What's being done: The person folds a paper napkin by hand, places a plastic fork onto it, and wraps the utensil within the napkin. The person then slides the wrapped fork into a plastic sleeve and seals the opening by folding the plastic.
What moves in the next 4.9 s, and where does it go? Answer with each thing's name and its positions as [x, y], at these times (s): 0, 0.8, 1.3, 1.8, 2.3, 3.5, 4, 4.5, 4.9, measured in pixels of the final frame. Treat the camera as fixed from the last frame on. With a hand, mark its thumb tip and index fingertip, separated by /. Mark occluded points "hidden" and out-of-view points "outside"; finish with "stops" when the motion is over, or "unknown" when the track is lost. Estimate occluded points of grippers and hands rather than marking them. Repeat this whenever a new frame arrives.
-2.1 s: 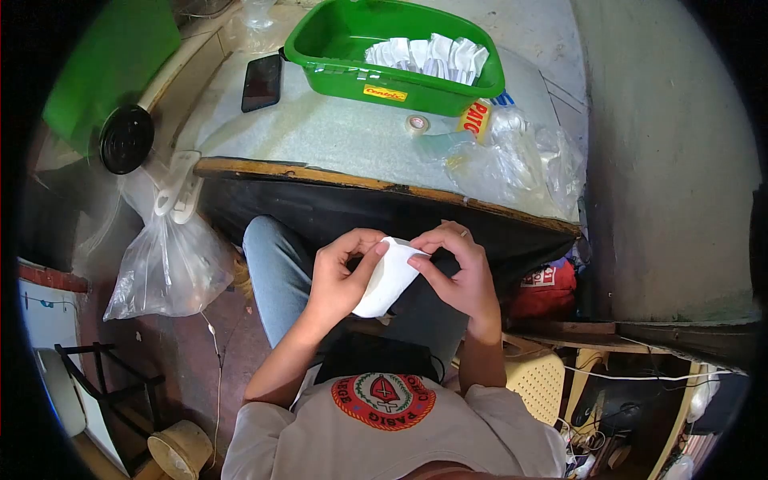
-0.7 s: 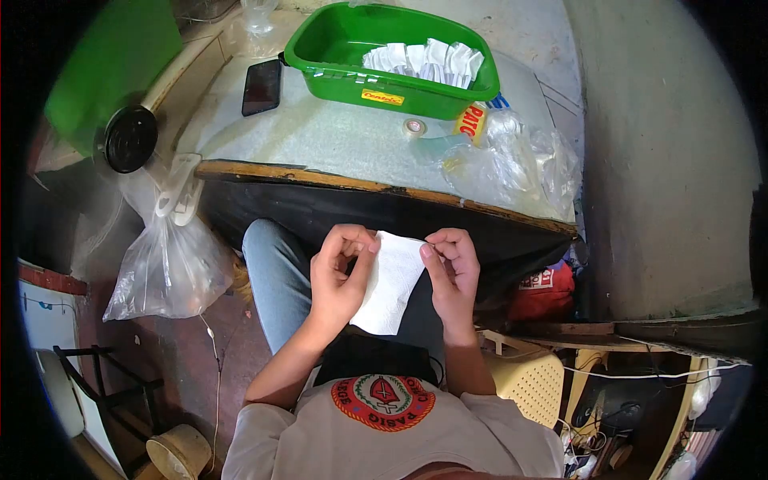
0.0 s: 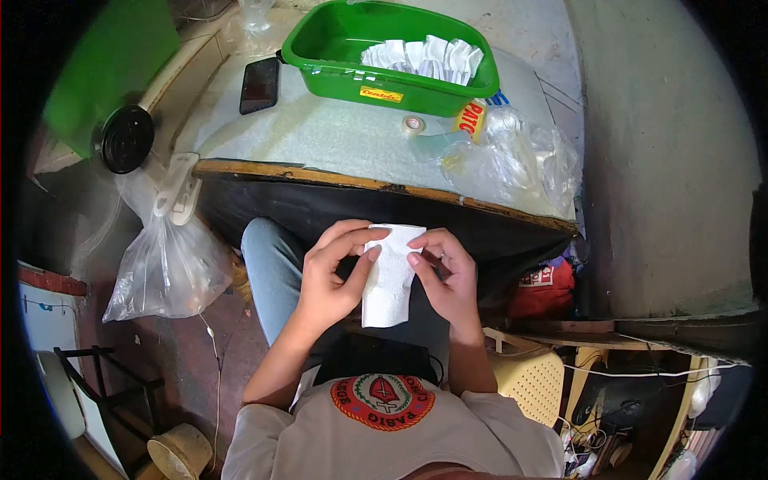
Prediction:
white paper napkin: [390, 275] [395, 275] [397, 275] [402, 274] [405, 274] [405, 275] [406, 279] [405, 274] [405, 269]
left hand: [371, 253]/[381, 234] [379, 264]/[386, 242] [385, 269]/[395, 243] [385, 267]/[392, 240] [387, 272]/[397, 243] [385, 271]/[395, 252] [388, 275]/[390, 232] [386, 286]/[386, 227] [384, 283]/[385, 221]
right hand: [410, 256]/[414, 247] [419, 254]/[419, 241] [417, 259]/[420, 248] [421, 254]/[424, 245] [410, 268]/[405, 254] [410, 273]/[411, 240] [419, 272]/[418, 234] [433, 260]/[430, 242] [426, 268]/[423, 252]

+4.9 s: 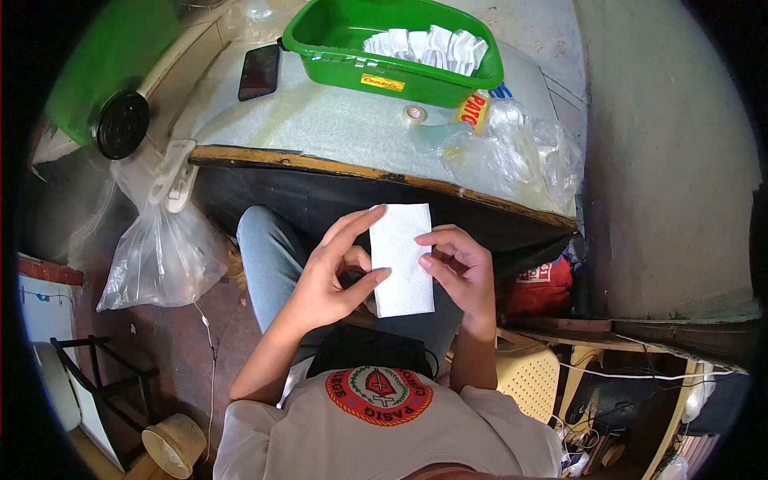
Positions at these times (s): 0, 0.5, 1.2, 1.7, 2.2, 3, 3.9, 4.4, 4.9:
white paper napkin: [402, 260] [403, 254] [402, 252] [392, 237] [390, 234] [389, 230] [381, 229] stops
left hand: [380, 274]/[382, 210] [386, 275]/[382, 208] [385, 269]/[381, 206] [374, 251]/[361, 196] [369, 263]/[360, 194] [366, 261]/[359, 193] [366, 258]/[356, 193] [365, 262]/[358, 193] [360, 244]/[361, 197]
right hand: [424, 260]/[420, 243] [424, 266]/[423, 233] [423, 263]/[420, 228] [403, 269]/[403, 251] [409, 262]/[402, 253] [385, 288]/[397, 259] [395, 278]/[400, 278] [394, 279]/[396, 280] [388, 284]/[391, 284]

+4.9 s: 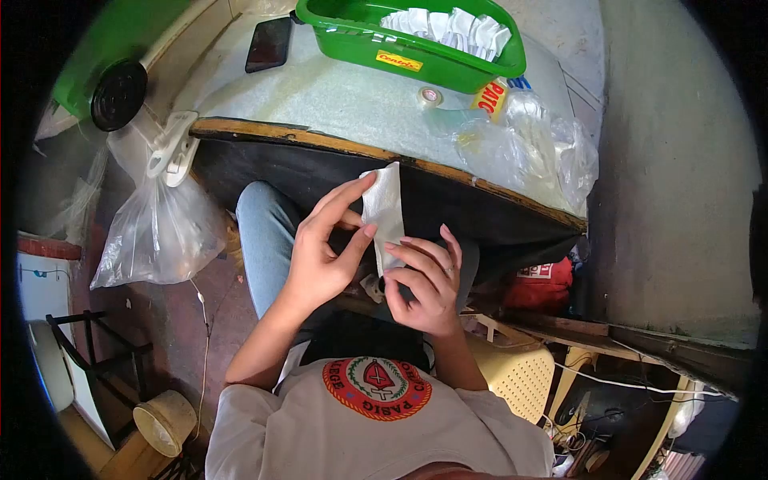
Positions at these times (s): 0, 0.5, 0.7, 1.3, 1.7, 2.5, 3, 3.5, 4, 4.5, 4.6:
white paper napkin: [385, 218] [400, 235] [402, 236] [407, 239] [409, 244] [411, 252] stops
left hand: [366, 229]/[370, 179] [369, 240]/[380, 193] [371, 240]/[383, 194] [373, 240]/[386, 193] [380, 239]/[365, 209] [393, 236]/[387, 213] [388, 236]/[398, 220] [388, 237]/[396, 211] stops
right hand: [393, 273]/[396, 274] [398, 250]/[404, 239] [395, 248]/[400, 241] [397, 247]/[393, 234] [401, 248]/[398, 220] [404, 255]/[400, 223] [405, 252]/[404, 220] [406, 253]/[402, 223] [412, 237]/[411, 217] [413, 237]/[413, 209] [413, 237]/[414, 209]

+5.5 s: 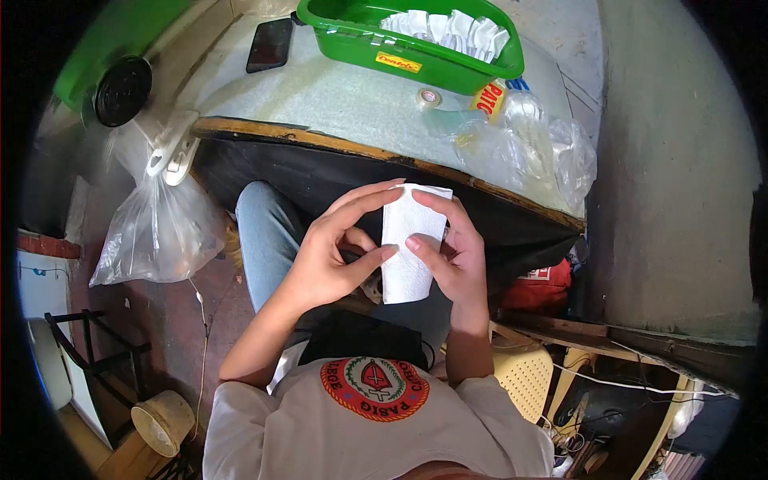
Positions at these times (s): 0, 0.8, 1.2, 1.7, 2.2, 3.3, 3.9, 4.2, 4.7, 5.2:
white paper napkin: [412, 242] [410, 230] [410, 222] [406, 207] [403, 202] [392, 202] [391, 227] [391, 231] [399, 243] [396, 246]
left hand: [387, 250]/[400, 195] [392, 255]/[399, 182] [377, 242]/[389, 175] [377, 232]/[381, 163] [374, 228]/[373, 157] [370, 235]/[362, 160] [363, 253]/[375, 179] [361, 257]/[375, 184] [368, 268]/[386, 198] [365, 270]/[382, 200]
right hand: [410, 241]/[418, 196] [411, 236]/[421, 193] [413, 233]/[422, 201] [403, 251]/[414, 225] [408, 246]/[413, 227] [395, 252]/[401, 226] [404, 260]/[401, 230] [407, 280]/[401, 237] [411, 250]/[415, 211] [407, 266]/[419, 202]

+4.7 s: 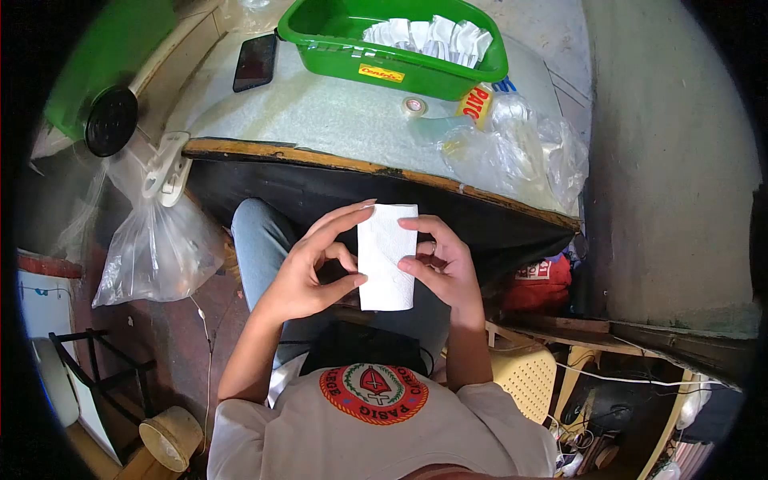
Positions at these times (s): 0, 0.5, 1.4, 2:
white paper napkin: [388, 257] [385, 260] [385, 269] [391, 283]
left hand: [359, 283]/[371, 213] [356, 285]/[368, 216] [374, 272]/[368, 216] [389, 269]/[395, 247]
right hand: [400, 262]/[402, 223] [398, 278]/[406, 215] [403, 291]/[395, 231] [411, 293]/[377, 257]

